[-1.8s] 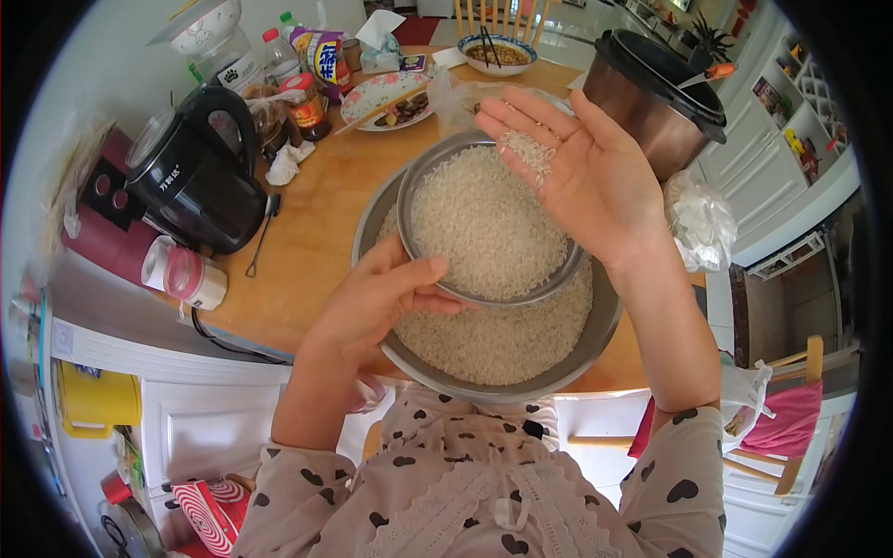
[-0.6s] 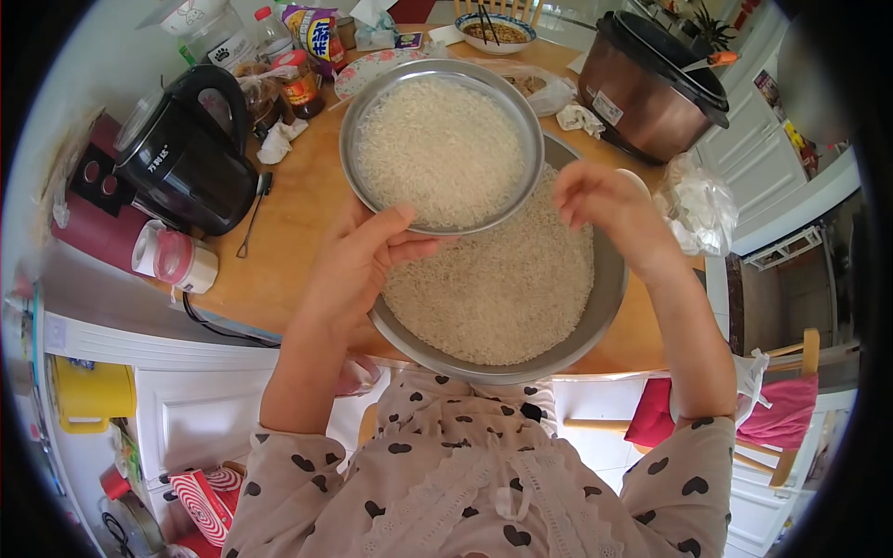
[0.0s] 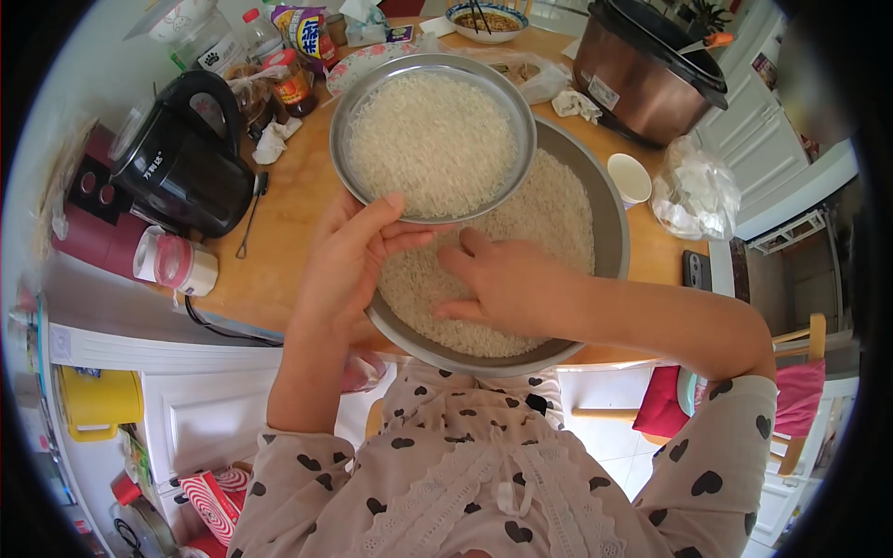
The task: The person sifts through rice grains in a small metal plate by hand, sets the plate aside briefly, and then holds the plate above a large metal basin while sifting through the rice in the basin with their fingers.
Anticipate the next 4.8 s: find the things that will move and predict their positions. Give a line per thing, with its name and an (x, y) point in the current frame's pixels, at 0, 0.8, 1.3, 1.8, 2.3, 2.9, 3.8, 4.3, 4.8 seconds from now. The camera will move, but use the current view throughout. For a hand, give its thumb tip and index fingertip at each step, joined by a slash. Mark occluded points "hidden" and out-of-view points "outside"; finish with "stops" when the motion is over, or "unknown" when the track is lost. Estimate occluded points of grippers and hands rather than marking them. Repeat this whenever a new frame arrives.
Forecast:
small metal plate of rice: (433, 138) (438, 147) (451, 164) (456, 166) (457, 164) (458, 164) (457, 162) (417, 137) (424, 142)
left hand: (394, 190)/(401, 168) (410, 199)/(405, 165) (420, 210)/(424, 177) (419, 209)/(423, 178) (415, 208)/(423, 177) (416, 209)/(421, 179) (411, 207)/(422, 179) (387, 192)/(397, 166) (389, 193)/(398, 174)
right hand: (448, 303)/(459, 265) (570, 172)/(564, 196) (491, 73)/(436, 97) (516, 42)/(437, 75) (530, 21)/(439, 58) (542, 15)/(449, 50) (470, 76)/(443, 132) (529, 226)/(523, 223) (454, 309)/(455, 286)

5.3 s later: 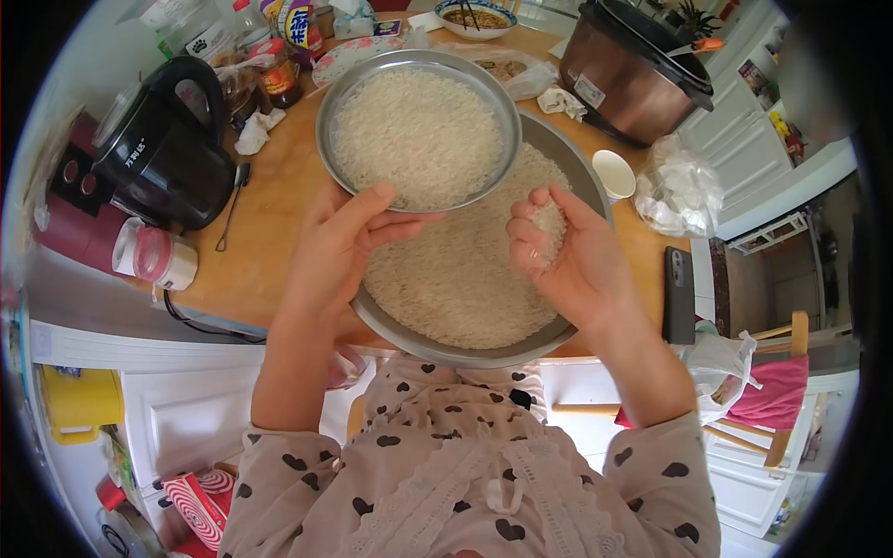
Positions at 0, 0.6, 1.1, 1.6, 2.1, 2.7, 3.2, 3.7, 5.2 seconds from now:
small metal plate of rice: (419, 131) (435, 143) (441, 150) (444, 151) (446, 152) (445, 152) (445, 155) (445, 154) (411, 131)
left hand: (384, 181)/(389, 155) (399, 190)/(402, 160) (403, 197)/(406, 163) unknown
right hand: (555, 190)/(546, 200) (555, 123)/(499, 106) (507, 45)/(445, 47) (504, 24)/(433, 37) outside/(432, 11) outside/(425, 23) (455, 26)/(392, 77) (472, 149)/(456, 143) (490, 255)/(457, 256)

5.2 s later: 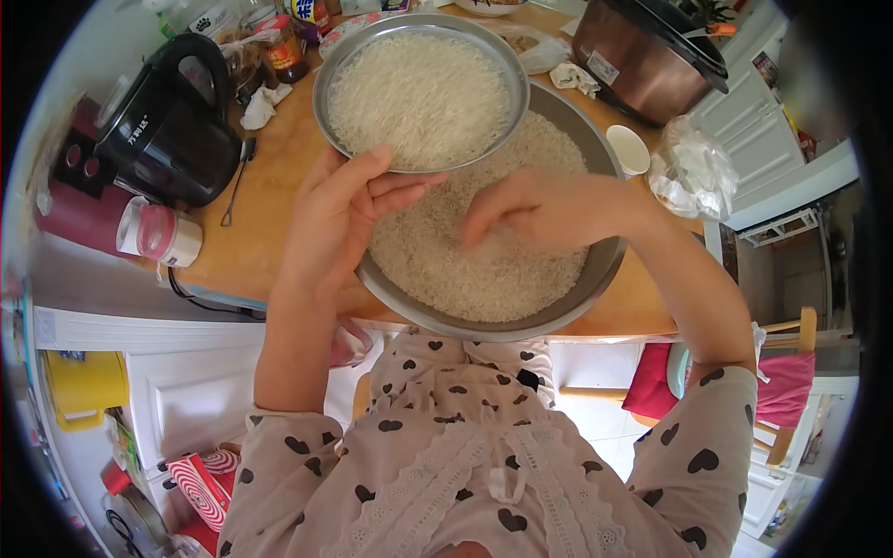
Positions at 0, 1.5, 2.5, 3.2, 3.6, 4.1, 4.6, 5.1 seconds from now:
small metal plate of rice: (420, 93) (430, 98) (449, 107) stops
left hand: (380, 144)/(393, 121) (385, 143)/(398, 123) (407, 157)/(409, 126) (407, 154)/(415, 128) (407, 155)/(412, 127) (404, 159)/(412, 127) (406, 160)/(414, 129) (401, 157)/(406, 126)
right hand: (502, 224)/(468, 224) (467, 240)/(468, 265) (539, 21)/(468, 14) outside outside (511, 11)/(515, 107) (478, 41)/(508, 119) outside/(544, 37)

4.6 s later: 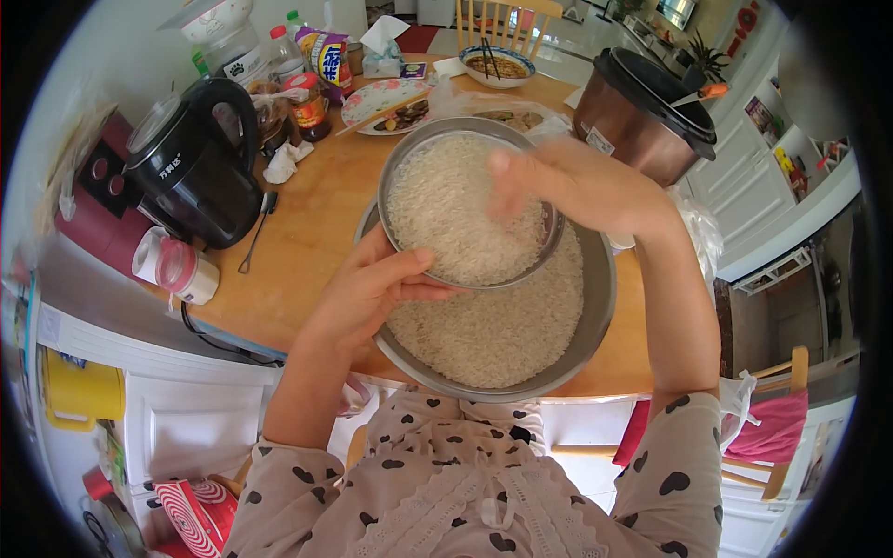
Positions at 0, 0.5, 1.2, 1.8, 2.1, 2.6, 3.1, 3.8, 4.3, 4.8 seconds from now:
small metal plate of rice: (470, 202) (466, 197) (442, 186) (447, 188) (446, 189) (461, 201) (468, 207) (468, 204) (448, 190) (447, 189)
left hand: (427, 248)/(432, 215) (422, 244)/(425, 211) (404, 232)/(411, 206) (410, 234)/(416, 208) (411, 233)/(415, 207) (427, 242)/(428, 213) (430, 248)/(435, 216) (427, 244)/(430, 212) (410, 235)/(419, 211) (407, 234)/(419, 210)
right hand: (494, 159)/(513, 215) (572, 104)/(548, 140) (518, 338)/(490, 334) (471, 337)/(491, 315) (475, 304)/(467, 324) (510, 225)/(499, 253) (496, 69)/(461, 106) (544, 88)/(509, 130) (522, 288)/(511, 275) (470, 338)/(462, 334)

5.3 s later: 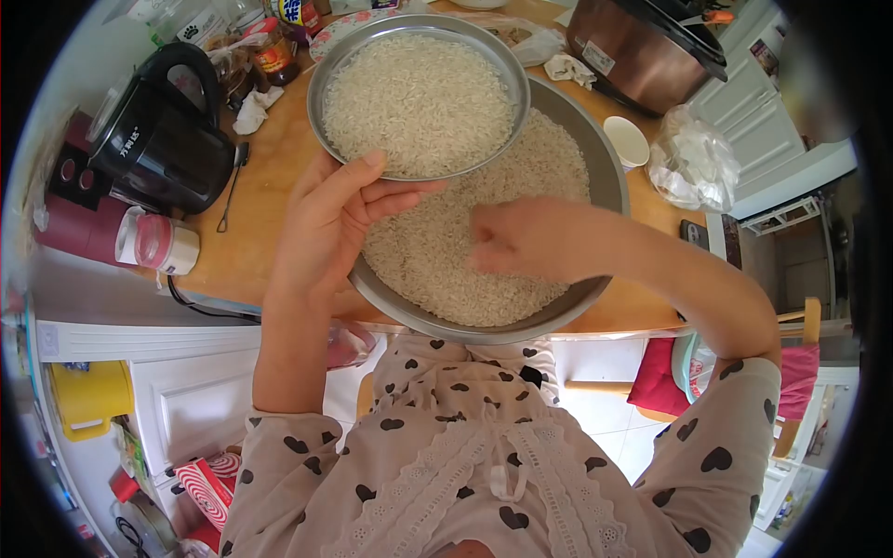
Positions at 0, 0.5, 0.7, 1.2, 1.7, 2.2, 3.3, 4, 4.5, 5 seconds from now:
small metal plate of rice: (419, 98) (424, 100) (433, 104) (445, 112) (446, 112) (449, 113) (418, 92) stops
left hand: (372, 149)/(388, 125) (382, 152)/(389, 127) (390, 156)/(394, 125) (397, 161)/(407, 130) (396, 161)/(405, 131) (394, 163)/(404, 130) (378, 158)/(384, 128) (376, 153)/(386, 125) stops
right hand: (478, 271)/(489, 250) (502, 243)/(507, 268) (527, 189)/(536, 217) (435, 19)/(417, 52) outside/(463, 30) outside/(400, 10) (519, 210)/(493, 206) (482, 250)/(454, 258) (496, 239)/(507, 226) (474, 250)/(482, 270)

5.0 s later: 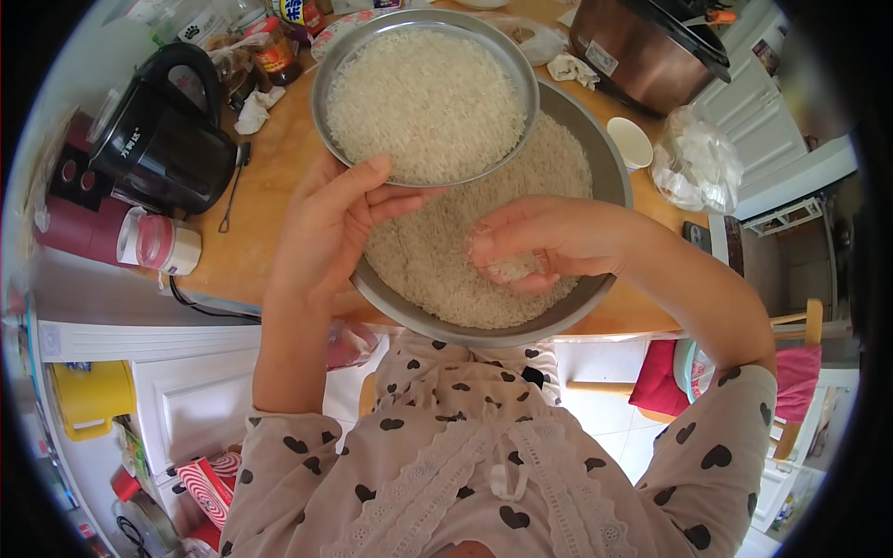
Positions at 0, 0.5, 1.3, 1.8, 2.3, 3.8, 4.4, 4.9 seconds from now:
small metal plate of rice: (424, 98) (445, 112) (448, 114) (451, 114) (423, 97) (425, 100) (430, 104) (447, 110)
left hand: (380, 150)/(391, 125) (399, 164)/(405, 130) (398, 163)/(408, 131) (400, 163)/(409, 132) (382, 157)/(388, 123) (373, 154)/(390, 128) (390, 155)/(395, 126) (400, 164)/(406, 130)
right hand: (478, 253)/(486, 273) (481, 92)/(497, 134) outside/(431, 43) outside (569, 195)/(544, 192) (465, 297)/(458, 290) (539, 171)/(547, 207) (429, 65)/(434, 107)

